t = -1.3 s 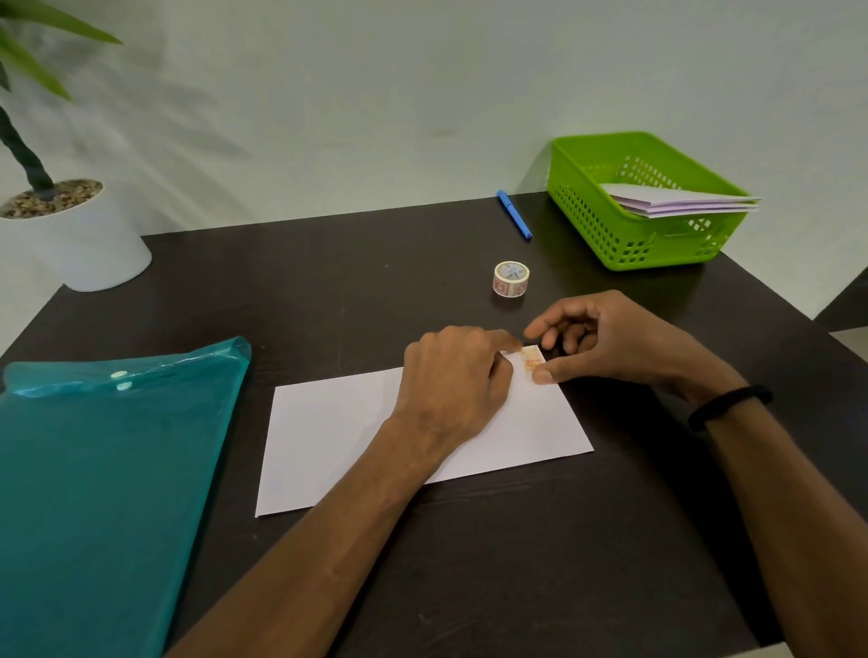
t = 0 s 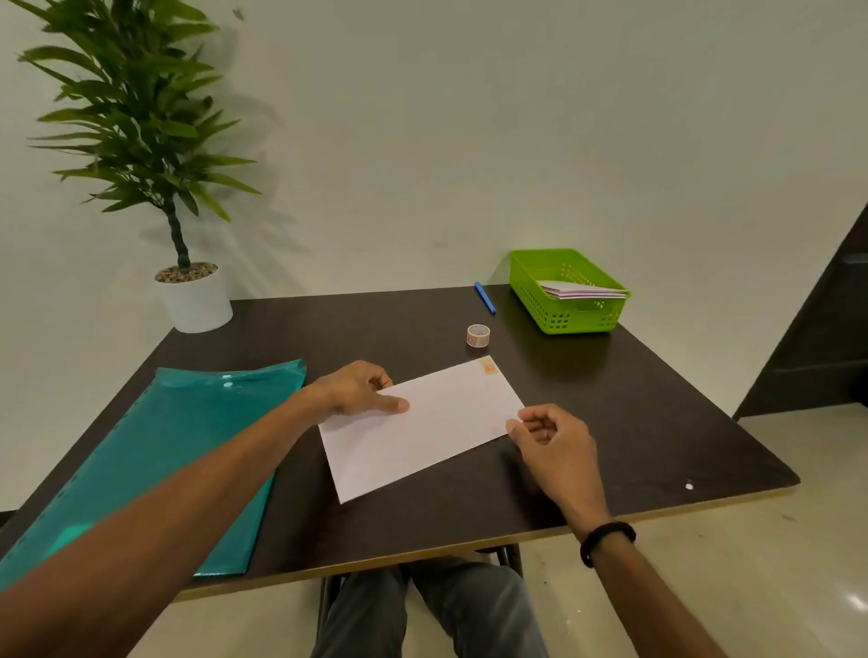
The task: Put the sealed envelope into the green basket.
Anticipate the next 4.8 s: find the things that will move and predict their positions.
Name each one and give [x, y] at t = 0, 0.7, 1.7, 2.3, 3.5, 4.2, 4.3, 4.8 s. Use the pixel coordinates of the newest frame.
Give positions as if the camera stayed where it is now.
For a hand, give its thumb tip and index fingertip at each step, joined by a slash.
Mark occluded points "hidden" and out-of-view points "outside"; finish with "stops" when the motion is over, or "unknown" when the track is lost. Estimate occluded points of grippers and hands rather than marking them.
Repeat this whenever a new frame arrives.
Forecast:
white envelope: [423, 426] [535, 291] [574, 282] [571, 283] [571, 283] [571, 283] hidden hidden
small roll of patterned tape: [477, 335] hidden [477, 330] [465, 298] [464, 286] stops
teal plastic folder: [163, 454] [163, 454] [163, 454] [163, 454] [163, 454] [198, 491] [196, 494] [210, 475]
left hand: [407, 405]/[389, 400] [509, 298]/[499, 303] [496, 356]/[493, 345] [482, 319]/[471, 298] [427, 360]/[425, 376] [230, 400]/[225, 387] [227, 398]/[226, 386] [239, 383]/[237, 374]
right hand: [510, 419]/[521, 416] [564, 381]/[569, 373] [602, 294]/[607, 298] [488, 325]/[488, 321] [431, 376]/[443, 364] [267, 413]/[269, 379] [254, 421]/[256, 405] [186, 507]/[220, 427]

